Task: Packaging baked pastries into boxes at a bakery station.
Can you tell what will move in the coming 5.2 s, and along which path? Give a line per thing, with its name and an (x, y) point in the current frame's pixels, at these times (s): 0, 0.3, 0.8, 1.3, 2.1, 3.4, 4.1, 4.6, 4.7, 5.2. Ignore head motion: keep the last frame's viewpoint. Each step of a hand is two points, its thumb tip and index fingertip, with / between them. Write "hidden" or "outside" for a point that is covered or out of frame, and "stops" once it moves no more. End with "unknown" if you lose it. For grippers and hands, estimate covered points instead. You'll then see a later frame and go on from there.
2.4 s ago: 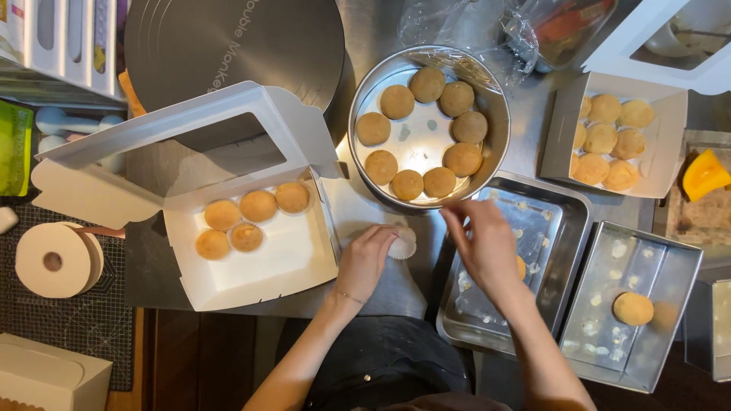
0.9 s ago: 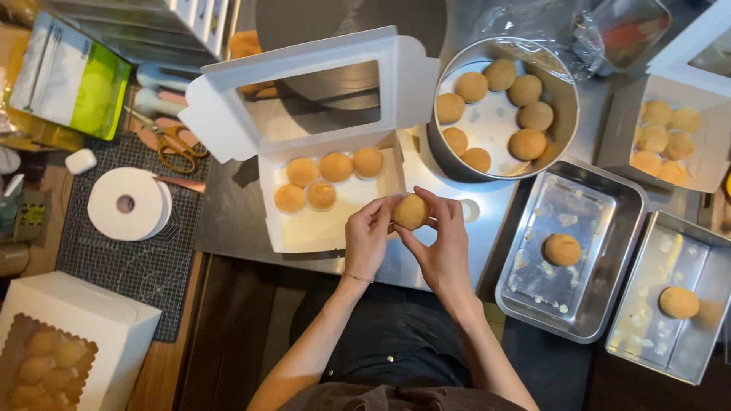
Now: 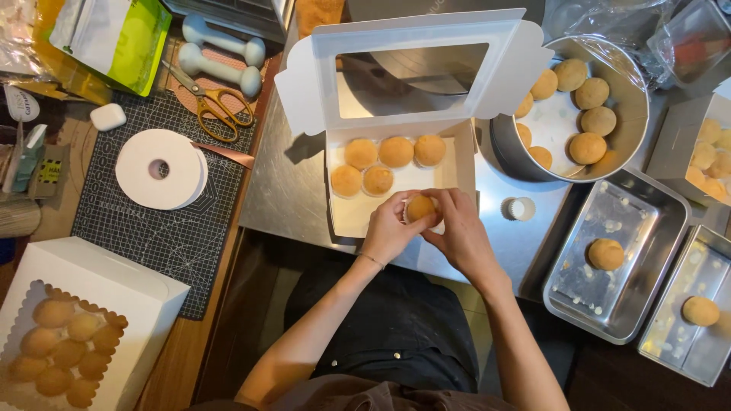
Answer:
round golden pastry: (420, 208) (415, 176) stops
white paper liner: (407, 210) (409, 202) (413, 191) stops
white paper liner: hidden hidden hidden (528, 205) (558, 202) (518, 228) (506, 219) (497, 220) (495, 222) (459, 230)
left hand: (433, 217)/(421, 192) (393, 194)/(377, 175) (398, 199)/(381, 174) (533, 210)/(530, 203) (559, 194)/(557, 187) (517, 220)/(510, 214) (508, 210)/(500, 208) (498, 210)/(494, 204) (495, 215)/(490, 208) (462, 222)/(459, 215)
right hand: (422, 231)/(430, 186) (405, 189)/(424, 162) (417, 194)/(440, 171) (525, 202)/(535, 206) (566, 205)/(564, 197) (520, 167)/(540, 149) (534, 160)/(558, 135) (541, 138)/(559, 118) (529, 119)/(540, 96) (507, 108)/(508, 90)

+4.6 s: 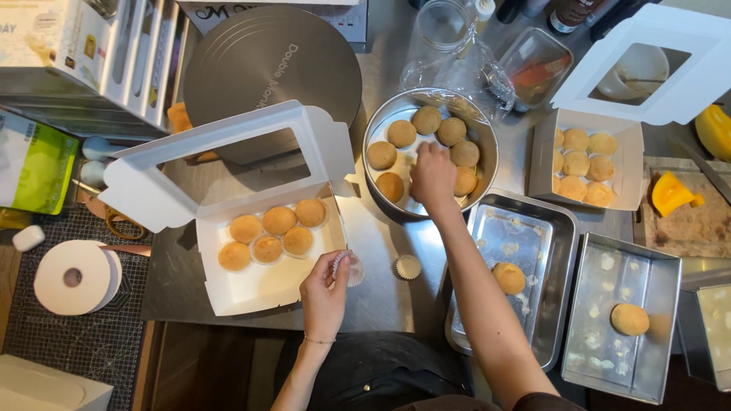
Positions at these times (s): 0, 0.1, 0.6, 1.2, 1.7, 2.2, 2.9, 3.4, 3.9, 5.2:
round golden pastry: (557, 138) (557, 138) (557, 138) (557, 138) (557, 138) (557, 138) (557, 133) (550, 134) (540, 137) (326, 244)
white paper liner: (351, 269) (348, 272) (323, 285) (393, 266) (453, 258) (439, 248) (444, 248) (441, 250) (440, 249) (291, 297)
left hand: (347, 261)/(348, 254) (344, 265)/(344, 259) (322, 277)/(323, 269) (394, 258)/(394, 256) (456, 250)/(454, 244) (442, 239)/(438, 235) (447, 240)/(444, 235) (443, 240)/(440, 237) (442, 240)/(439, 235) (293, 291)/(300, 280)
right hand: (412, 176)/(421, 156) (392, 163)/(393, 141) (376, 156)/(372, 140) (574, 225)/(573, 219) (644, 178)/(652, 170) (569, 143)/(591, 129) (545, 147)/(569, 123) (540, 144)/(561, 126) (531, 149)/(559, 135) (331, 258)/(333, 230)

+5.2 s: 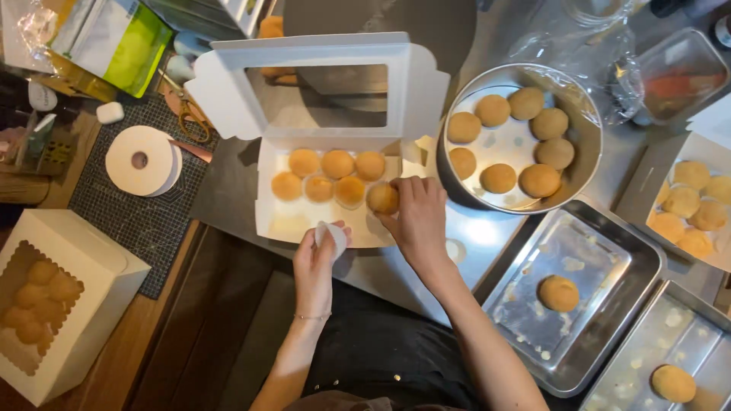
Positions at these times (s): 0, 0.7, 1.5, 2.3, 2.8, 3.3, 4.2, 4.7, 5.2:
round golden pastry: (498, 178) (498, 178) (498, 178) (498, 178) (496, 169) (605, 212) (655, 236) (668, 241) (707, 146)
round golden pastry: (383, 198) (380, 182) stops
white paper liner: (331, 239) (345, 206) (322, 202) (423, 231) (445, 202) (569, 197) (641, 231) (656, 236) hidden
left hand: (336, 234)/(344, 226) (340, 204)/(348, 203) (320, 201)/(333, 197) (425, 226)/(428, 217) (446, 194)/(449, 191) (577, 192)/(580, 189) (646, 226)/(641, 218) (667, 255)/(654, 218) (611, 218)/(604, 191)
right hand: (383, 213)/(395, 185) (374, 186)/(386, 172) (405, 213)/(415, 200) (534, 150)/(535, 138) (496, 177)/(495, 159) (591, 220)/(620, 191) (648, 253)/(693, 217) (670, 262)/(705, 223) (683, 159)/(718, 134)

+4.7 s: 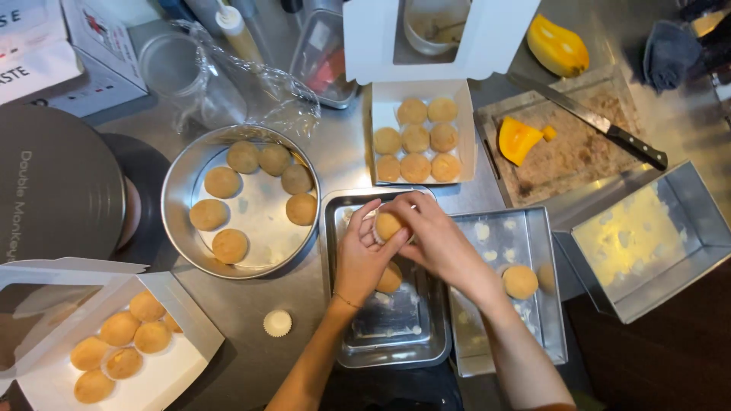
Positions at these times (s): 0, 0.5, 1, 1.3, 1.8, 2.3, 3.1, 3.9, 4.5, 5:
round golden pastry: (388, 225) (390, 107) (394, 105) (383, 124) stops
round golden pastry: (388, 277) (388, 277) (388, 277) (388, 277) (388, 277) (379, 271) outside (131, 387) (134, 394) (126, 397)
left hand: (399, 233)/(380, 203) (331, 244)/(316, 221) (309, 257)/(295, 236) (251, 303)/(250, 292) (275, 319)/(270, 312) (264, 317)/(263, 296) outside (120, 402)/(97, 397) (116, 400)/(93, 396) (273, 320)/(265, 300)
right hand: (395, 245)/(385, 205) (387, 125)/(387, 95) (387, 115)/(385, 103) (402, 122)/(399, 114) (451, 282)/(448, 273) (366, 295)/(370, 266) outside outside/(112, 388) outside/(115, 396) (508, 322)/(516, 292)

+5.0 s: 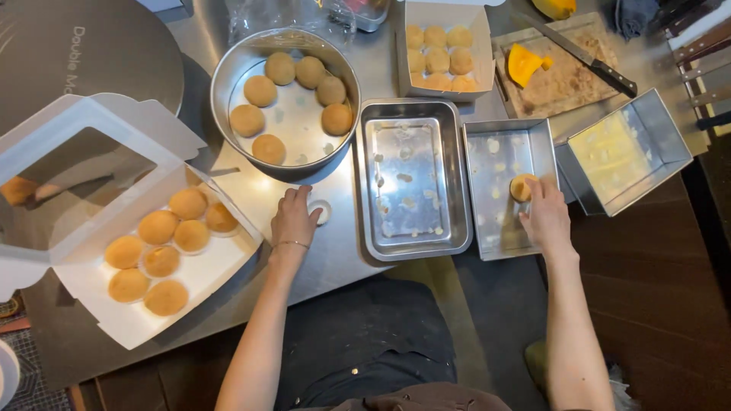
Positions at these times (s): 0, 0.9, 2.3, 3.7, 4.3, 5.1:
round golden pastry: (191, 235) (191, 235) (191, 235) (178, 227) (186, 229) (195, 232)
round golden pastry: (222, 217) (222, 217) (222, 217) (206, 213) (214, 212) (224, 210)
round golden pastry: (523, 187) (448, 169) (178, 276) (195, 265) stops
left hand: (317, 208)/(309, 189) (308, 200)/(304, 191) (158, 275)/(175, 259) (169, 251)/(147, 238) (196, 236)/(179, 215) (321, 187)/(317, 187)
right hand: (522, 210)/(530, 178) (445, 181)/(448, 151) (161, 312)/(121, 262) (196, 222)/(191, 213) (221, 215)/(205, 200) (314, 63)/(315, 53)

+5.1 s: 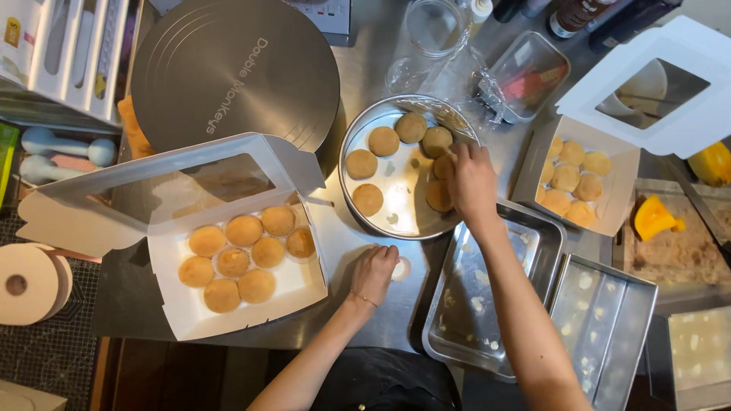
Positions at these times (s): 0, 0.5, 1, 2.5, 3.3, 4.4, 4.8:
round golden pastry: (445, 167) (446, 168) (446, 169) (439, 184) (276, 330) (279, 280) (272, 285)
white paper liner: (399, 268) (396, 263) (388, 266) (294, 297) (262, 332) hidden hidden
left hand: (396, 261)/(393, 259) (387, 262)/(391, 248) (381, 265)/(378, 258) (288, 300)/(299, 291) (276, 339)/(271, 301) (223, 292)/(217, 275) (187, 301)/(167, 282)
right hand: (450, 158)/(454, 149) (412, 151)/(416, 129) (394, 259)/(402, 255) (434, 205)/(435, 164) (272, 353)/(277, 304) (288, 285)/(296, 265) (289, 284)/(300, 271)

